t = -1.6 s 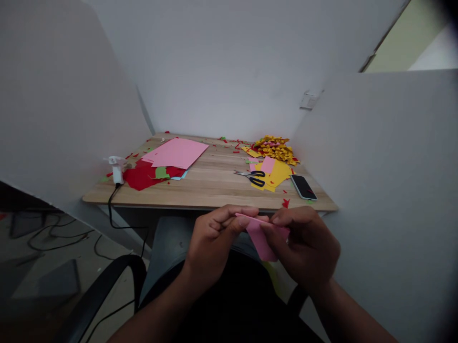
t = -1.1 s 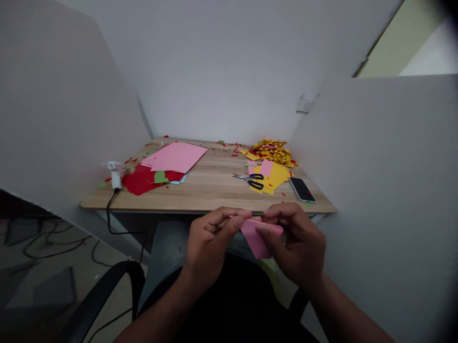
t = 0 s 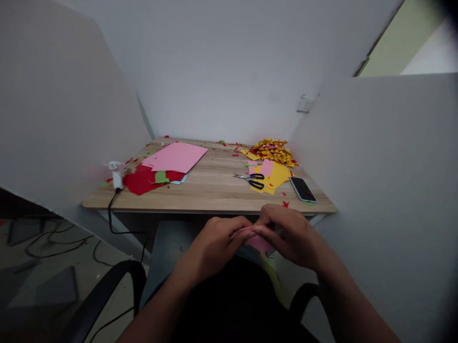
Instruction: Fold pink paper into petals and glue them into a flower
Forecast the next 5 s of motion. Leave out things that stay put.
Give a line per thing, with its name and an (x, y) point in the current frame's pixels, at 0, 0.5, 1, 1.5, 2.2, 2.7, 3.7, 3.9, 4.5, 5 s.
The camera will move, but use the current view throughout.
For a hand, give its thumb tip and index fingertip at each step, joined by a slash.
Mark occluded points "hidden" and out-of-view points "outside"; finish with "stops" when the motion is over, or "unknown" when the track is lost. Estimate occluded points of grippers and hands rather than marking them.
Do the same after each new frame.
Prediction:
small folded pink paper: (253, 238) (244, 222) (220, 192) (218, 188) (219, 192) stops
left hand: (253, 230)/(252, 239) (243, 216)/(244, 225) (222, 190)/(221, 198) (218, 187)/(220, 187) (224, 206)/(221, 193) (218, 210)/(227, 192) (224, 202)/(227, 194) stops
right hand: (253, 229)/(262, 234) (245, 225)/(260, 240) (248, 182)/(260, 201) (228, 183)/(228, 184) (231, 200)/(224, 194) (228, 191)/(233, 197) (229, 192)/(236, 194) (226, 191)/(235, 194) (223, 189)/(231, 189) (226, 188)/(235, 189)

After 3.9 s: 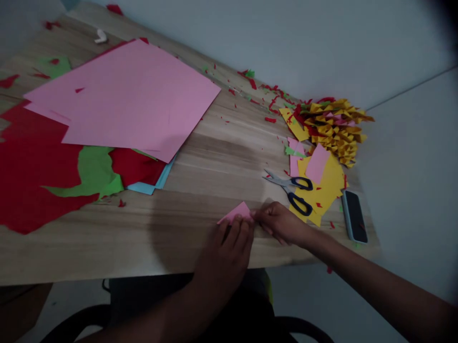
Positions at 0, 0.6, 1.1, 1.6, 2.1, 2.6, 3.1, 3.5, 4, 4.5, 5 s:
left hand: (247, 246)/(252, 222) (245, 247)/(252, 223) (244, 245)/(252, 222) (244, 247)/(253, 223) (246, 248)/(253, 224) (244, 247)/(254, 221) (245, 247)/(254, 223) (239, 252)/(255, 227) (228, 255)/(250, 225) (230, 257)/(249, 226) (232, 251)/(245, 224)
right hand: (247, 212)/(267, 231) (242, 207)/(263, 223) (250, 208)/(271, 225) (247, 210)/(269, 225) (244, 203)/(265, 219) (247, 212)/(269, 227) (260, 219)/(277, 235) (267, 224)/(263, 221) (258, 218)/(257, 195) (256, 222)/(260, 198) (253, 232)/(247, 212)

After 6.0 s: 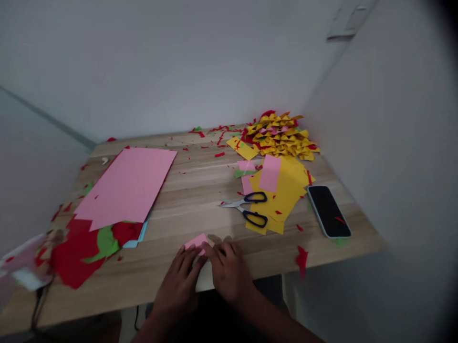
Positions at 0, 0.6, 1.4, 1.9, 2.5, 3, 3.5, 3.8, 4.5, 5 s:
small folded pink paper: (198, 244) (198, 248) (201, 246) (200, 244) (200, 244) (200, 245) (201, 243) (201, 244) (191, 237) (189, 184)
left hand: (190, 281)/(206, 256) (195, 292)/(208, 256) (198, 287)/(211, 255) (196, 286)/(211, 253) (194, 286)/(210, 252) (192, 289)/(210, 253) (193, 287)/(210, 252) (193, 288)/(210, 252) (188, 239)/(191, 236) (188, 180)/(187, 179)
right hand: (212, 262)/(201, 244) (214, 263)/(203, 249) (216, 259)/(210, 240) (222, 255)/(213, 238) (216, 253)/(209, 240) (211, 236)/(206, 228) (217, 251)/(213, 247) (213, 241)/(210, 240) (191, 244)/(186, 232) (193, 182)/(191, 176)

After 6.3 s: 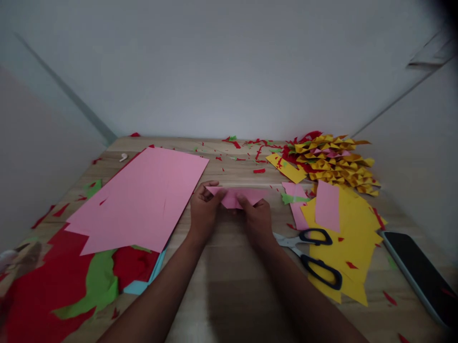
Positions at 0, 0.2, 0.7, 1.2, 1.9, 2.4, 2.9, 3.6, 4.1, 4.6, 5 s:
small folded pink paper: (235, 197) (237, 201) (235, 199) (237, 203) (231, 205) (231, 208) (230, 205) (230, 211) (230, 210) (222, 206) (228, 213)
left hand: (227, 190)/(220, 185) (233, 192)/(229, 197) (227, 193)/(226, 200) (230, 196)/(230, 198) (227, 194)/(230, 201) (227, 195)/(227, 198) (228, 194)/(228, 199) (224, 193)/(228, 199) (227, 193)/(230, 197) (225, 189)/(222, 198) (234, 196)/(228, 207)
right hand: (238, 195)/(236, 204) (238, 197)/(238, 199) (235, 198)/(238, 197) (236, 199)/(239, 197) (234, 206)/(229, 202) (234, 206)/(231, 202) (235, 206)/(228, 201) (235, 208)/(223, 203) (235, 208)/(223, 203) (240, 207)/(229, 197) (232, 204)/(232, 209)

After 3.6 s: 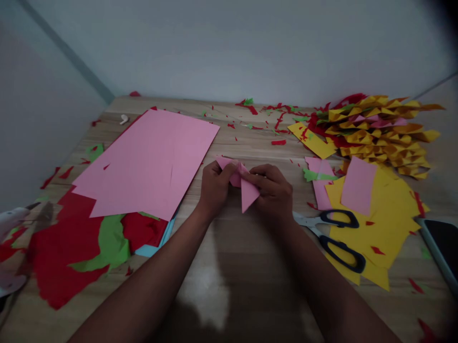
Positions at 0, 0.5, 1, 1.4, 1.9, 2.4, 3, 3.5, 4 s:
small folded pink paper: (243, 183) (243, 182) (234, 177) (241, 185) (242, 187) (235, 180) (236, 170) stops
left hand: (237, 162)/(241, 170) (241, 162)/(243, 168) (239, 157)/(234, 168) (250, 166)/(241, 178) (248, 167)/(245, 179) (242, 162)/(234, 172) (248, 165)/(238, 174) stops
right hand: (249, 181)/(236, 173) (249, 180)/(236, 174) (259, 178)/(243, 167) (247, 175)/(246, 181) (248, 177)/(251, 188) (243, 178)/(248, 188) (250, 175)/(252, 180) (249, 174)/(248, 179) (250, 175)/(250, 176)

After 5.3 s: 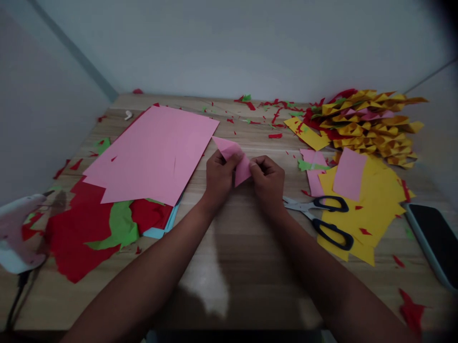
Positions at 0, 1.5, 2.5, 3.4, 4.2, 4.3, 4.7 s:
small folded pink paper: (237, 162) (247, 170) (246, 172) (247, 172) (254, 172) (254, 171) (249, 171)
left hand: (243, 152)/(235, 161) (260, 165)/(252, 173) (237, 149)/(240, 142) (243, 154)/(238, 142) (262, 164)/(249, 164) (264, 166)/(249, 163) (246, 151)/(240, 152)
right hand: (251, 163)/(250, 169) (257, 159)/(255, 163) (253, 157)/(253, 168) (255, 156)/(254, 167) (260, 153)/(257, 163) (260, 154)/(257, 163) (255, 156)/(252, 164)

